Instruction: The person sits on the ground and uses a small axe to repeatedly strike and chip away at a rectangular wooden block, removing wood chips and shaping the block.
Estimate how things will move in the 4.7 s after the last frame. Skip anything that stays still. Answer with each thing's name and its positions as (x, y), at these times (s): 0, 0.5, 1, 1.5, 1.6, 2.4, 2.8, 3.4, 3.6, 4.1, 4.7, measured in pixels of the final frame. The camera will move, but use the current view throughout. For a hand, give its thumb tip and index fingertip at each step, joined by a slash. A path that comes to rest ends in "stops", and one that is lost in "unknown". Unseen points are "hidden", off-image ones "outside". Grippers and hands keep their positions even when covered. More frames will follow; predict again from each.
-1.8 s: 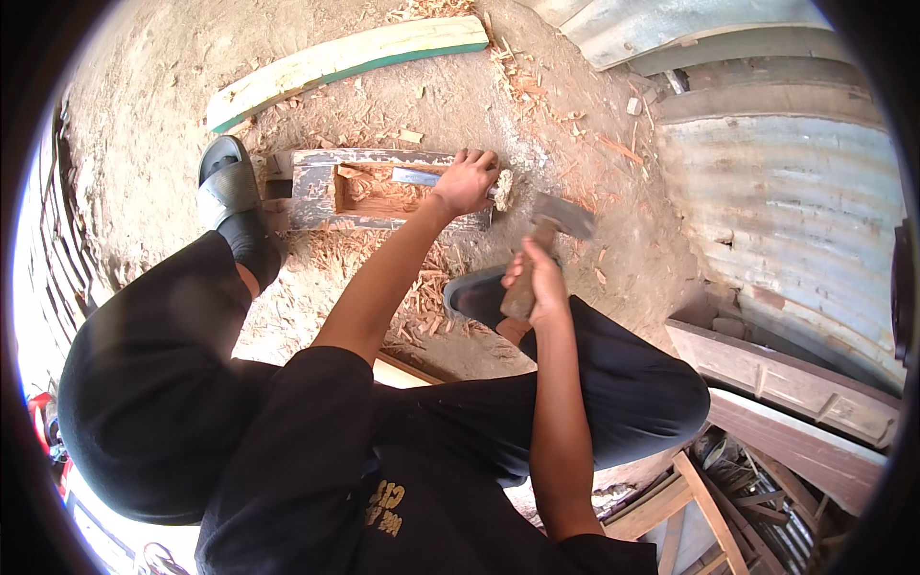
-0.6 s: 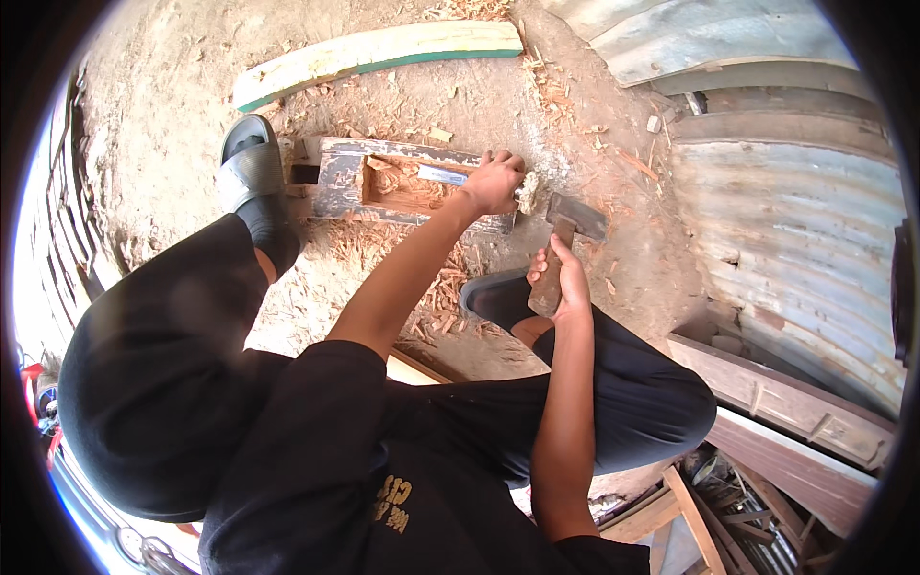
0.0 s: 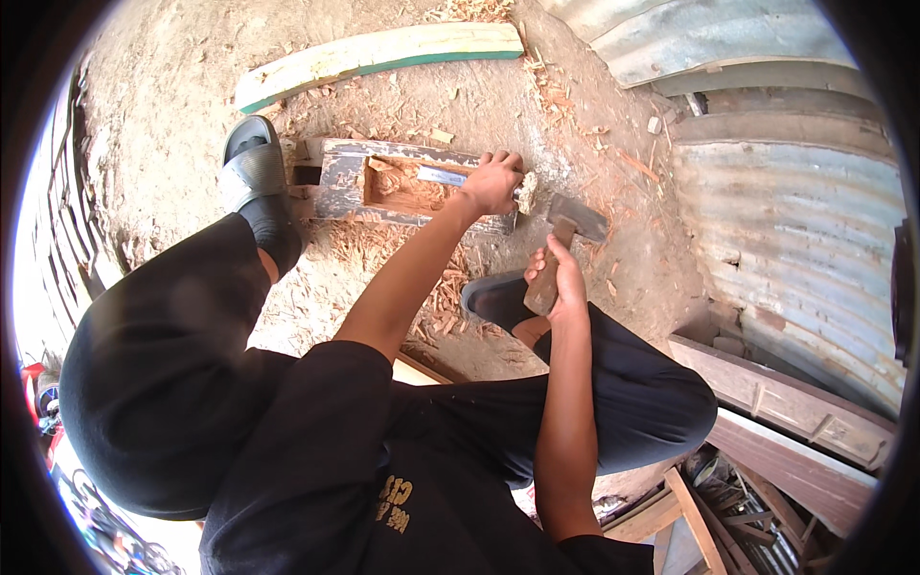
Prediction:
short hammer with metal head and wooden handle: (561, 241) (543, 238) (543, 229) (628, 244) (643, 256) (588, 250) (595, 243) (549, 233) (645, 259) (542, 227) (520, 226)
left hand: (508, 200)/(513, 189) (508, 201)/(516, 179) (520, 220)/(518, 166) (522, 221)/(510, 161) (522, 222)/(512, 162) (517, 221)/(503, 158) (512, 217)/(499, 155) (509, 220)/(496, 155) (508, 218)/(494, 156) stops
right hand: (551, 235)/(546, 248) (524, 244)/(524, 254) (527, 229)/(526, 240) (631, 230)/(619, 241) (629, 231)/(619, 240) (564, 239)/(563, 248) (575, 248)/(575, 256) (541, 237)/(542, 243) (640, 248)/(638, 253) (531, 239)/(528, 247) (511, 243)/(512, 250)

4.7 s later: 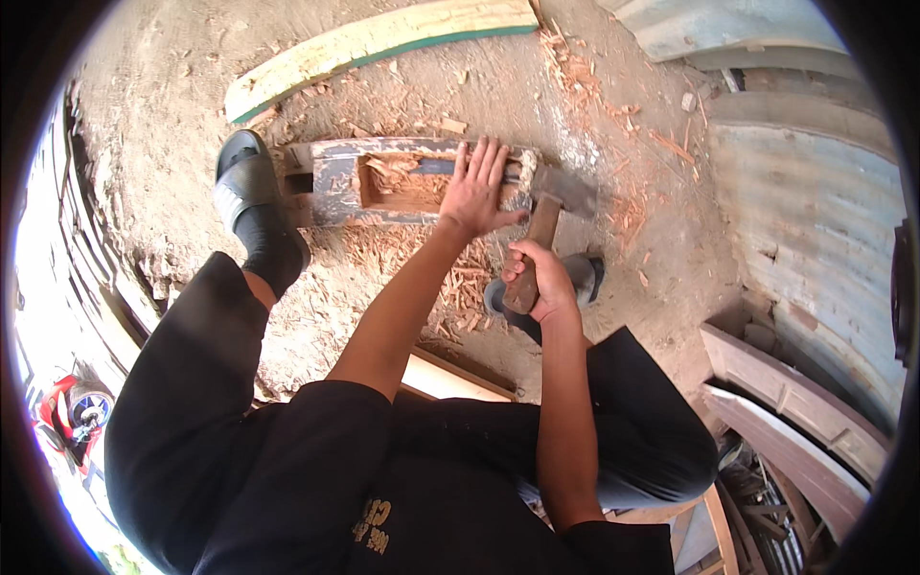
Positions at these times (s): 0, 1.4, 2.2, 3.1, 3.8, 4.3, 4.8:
short hammer with metal head and wooden handle: (543, 227) (566, 231) (527, 220) (535, 230) (519, 230) (755, 312) (611, 247)
steel chisel with frayed handle end: (469, 168) (468, 170) (454, 166) (457, 167) (448, 171) (452, 166) (447, 161)
left hand: (529, 212)/(505, 146) (525, 210)/(501, 144) (520, 205)/(493, 139) (499, 216)/(474, 142) (496, 213)/(468, 140) stops
right hand: (534, 246)/(535, 253) (570, 249)/(566, 257) (519, 251)/(519, 256) (519, 250)/(524, 260) (492, 253)/(499, 264) (737, 275)/(735, 284) (595, 279)/(596, 285)

